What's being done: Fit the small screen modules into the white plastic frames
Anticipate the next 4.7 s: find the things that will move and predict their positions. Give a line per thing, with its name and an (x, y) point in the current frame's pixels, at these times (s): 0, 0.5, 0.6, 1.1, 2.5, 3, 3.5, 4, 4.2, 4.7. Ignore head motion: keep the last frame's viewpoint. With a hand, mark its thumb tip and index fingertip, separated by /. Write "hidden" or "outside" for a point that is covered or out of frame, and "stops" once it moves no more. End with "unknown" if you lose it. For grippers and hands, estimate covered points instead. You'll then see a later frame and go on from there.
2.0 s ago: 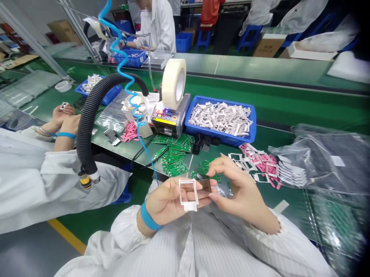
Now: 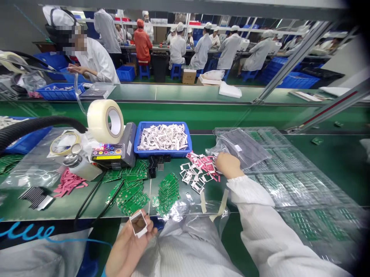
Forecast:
white plastic frame: (139, 224) (136, 226) (137, 226) (132, 226) (142, 240) (132, 250) (128, 258) (129, 249) (135, 252) (145, 254)
small dark glass screen: (139, 223) (136, 225) (137, 225) (131, 224) (141, 238) (132, 248) (127, 256) (129, 246) (134, 246) hidden
white backlight plate: hidden (205, 156) (208, 153) (157, 193) (147, 217) (147, 225) (137, 236) (144, 221) (140, 235) (145, 251)
left hand: (133, 219)/(142, 212) (129, 221)/(140, 214) (130, 222)/(140, 213) (121, 228)/(139, 208) (133, 241)/(150, 223) (122, 247)/(144, 233) (116, 261)/(145, 239) (114, 245)/(145, 234) (122, 240)/(147, 246) (137, 241)/(155, 249)
right hand: (213, 159)/(218, 156) (206, 154)/(206, 154) (209, 150)/(207, 151) (160, 190)/(155, 187) (153, 212)/(149, 216) (177, 205)/(178, 204) (145, 246)/(132, 232) (150, 222)/(135, 203) (144, 243)/(132, 247) (148, 258)/(139, 259)

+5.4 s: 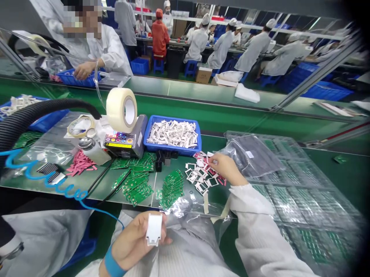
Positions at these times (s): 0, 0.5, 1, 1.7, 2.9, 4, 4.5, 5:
white plastic frame: (154, 229) (153, 221) (142, 222) (133, 213) (133, 215) (27, 255) (101, 216) (113, 212)
small dark glass screen: hidden hidden hidden hidden hidden hidden (101, 217) (113, 213)
white backlight plate: (154, 228) (153, 219) (141, 220) (132, 211) (133, 216) hidden hidden hidden
pink connector strip: hidden (208, 161) (181, 188) (138, 230) (138, 207) hidden hidden hidden
left hand: (149, 221)/(165, 217) (147, 214)/(163, 209) (131, 220)/(152, 203) (122, 209)/(142, 197) (132, 218)/(139, 193) (19, 259)/(22, 241) (96, 218)/(108, 208) (107, 215)/(118, 200)
right hand: (206, 158)/(209, 158) (208, 163)/(211, 166) (188, 184)/(181, 183) (147, 220)/(137, 230) (133, 219)/(134, 204) (126, 150)/(126, 153) (101, 227)/(106, 233) (121, 202)/(124, 208)

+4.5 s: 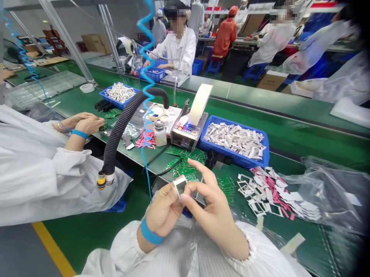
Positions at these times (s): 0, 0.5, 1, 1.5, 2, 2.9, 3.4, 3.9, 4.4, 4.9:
white plastic frame: (182, 186) (191, 188) (183, 194) (195, 198) (195, 194) hidden hidden hidden hidden hidden
small dark glass screen: (182, 187) (191, 189) hidden hidden hidden hidden hidden hidden hidden hidden
green circuit board: hidden hidden hidden hidden (232, 184) (231, 187) (291, 128) (314, 145) stops
white plastic frame: hidden hidden hidden hidden hidden hidden hidden hidden (264, 179) (201, 206)
left hand: (179, 186)/(184, 183) (189, 188)/(193, 180) (184, 192)/(187, 188) (192, 196)/(195, 189) (191, 187)/(197, 183) (216, 189)/(214, 175) unknown
right hand: (184, 194)/(185, 201) (198, 182)/(199, 188) (184, 216)/(180, 190) (210, 196)/(210, 186) (234, 182)/(230, 184) (221, 192)/(221, 193) (283, 132)/(286, 130) (286, 154)/(288, 154) (269, 186)/(263, 188) (222, 170)/(225, 169)

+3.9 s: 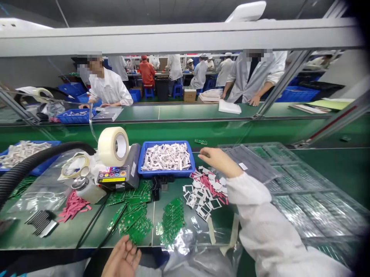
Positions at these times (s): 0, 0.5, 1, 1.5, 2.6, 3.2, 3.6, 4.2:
white plastic frame: hidden (189, 187) (143, 261) outside outside outside outside (125, 267)
small dark glass screen: hidden hidden (163, 190) (134, 216) outside outside (147, 261) (134, 245)
left hand: (129, 243)/(126, 237) (149, 237)/(157, 234) (138, 249)/(146, 233) outside outside outside outside (117, 261)/(137, 250)
right hand: (198, 155)/(200, 153) (192, 192)/(191, 195) (162, 194)/(166, 191) (134, 221)/(139, 218) outside (150, 259)/(147, 267) (157, 242)/(156, 251) (187, 228)/(193, 240)

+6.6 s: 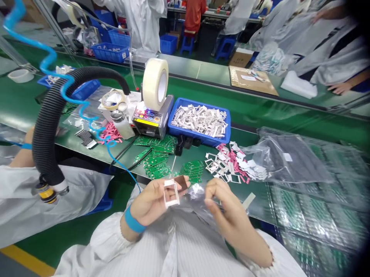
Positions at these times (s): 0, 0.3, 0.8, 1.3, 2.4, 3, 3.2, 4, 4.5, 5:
white plastic frame: (171, 193) (175, 198) (168, 205) (170, 212) (180, 199) (179, 192) (182, 196) (173, 190) (171, 197) (165, 201)
small dark glass screen: (180, 183) (188, 191) (184, 197) (181, 209) (180, 199) (179, 192) (182, 195) (172, 191) (171, 198) (165, 201)
white backlight plate: hidden hidden hidden hidden hidden (244, 159) (239, 162) (181, 177) (189, 188) (185, 191)
left hand: (165, 186)/(180, 189) (170, 186)/(183, 193) (163, 195)/(180, 203) (174, 195)/(181, 212) (181, 188)/(191, 194) (174, 182)/(184, 183) (175, 183)/(188, 184) (166, 184)/(178, 183) (165, 185)/(183, 195) (156, 189)/(176, 196)
right hand: (205, 192)/(205, 201) (206, 189)/(206, 190) (187, 203)/(187, 184) (188, 207)/(177, 204) (218, 191)/(207, 167) (247, 160)/(248, 159) (240, 163)/(231, 164) (192, 181)/(190, 185) (207, 186)/(202, 180) (191, 193)/(183, 181)

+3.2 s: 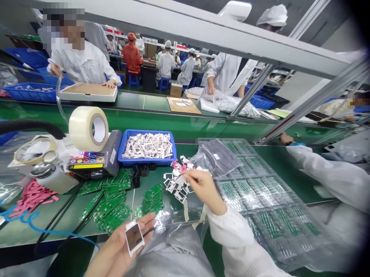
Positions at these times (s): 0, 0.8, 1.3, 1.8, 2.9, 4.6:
white plastic frame: (135, 237) (119, 238) (115, 250) (102, 262) (121, 223) (105, 223)
small dark glass screen: (134, 237) (119, 239) (115, 251) (102, 262) hidden hidden
white backlight plate: (182, 175) (128, 217) (134, 226) (127, 233) (121, 222) (104, 222)
left hand: (124, 226)/(141, 219) (110, 235)/(127, 225) (106, 238)/(130, 238) (88, 252)/(117, 245) (115, 219)/(126, 212) (93, 222)/(115, 212)
right hand: (181, 176)/(177, 179) (140, 215)/(139, 221) (160, 211)/(157, 206) (132, 232)/(125, 222) (129, 235)/(119, 227) (145, 213)/(141, 214)

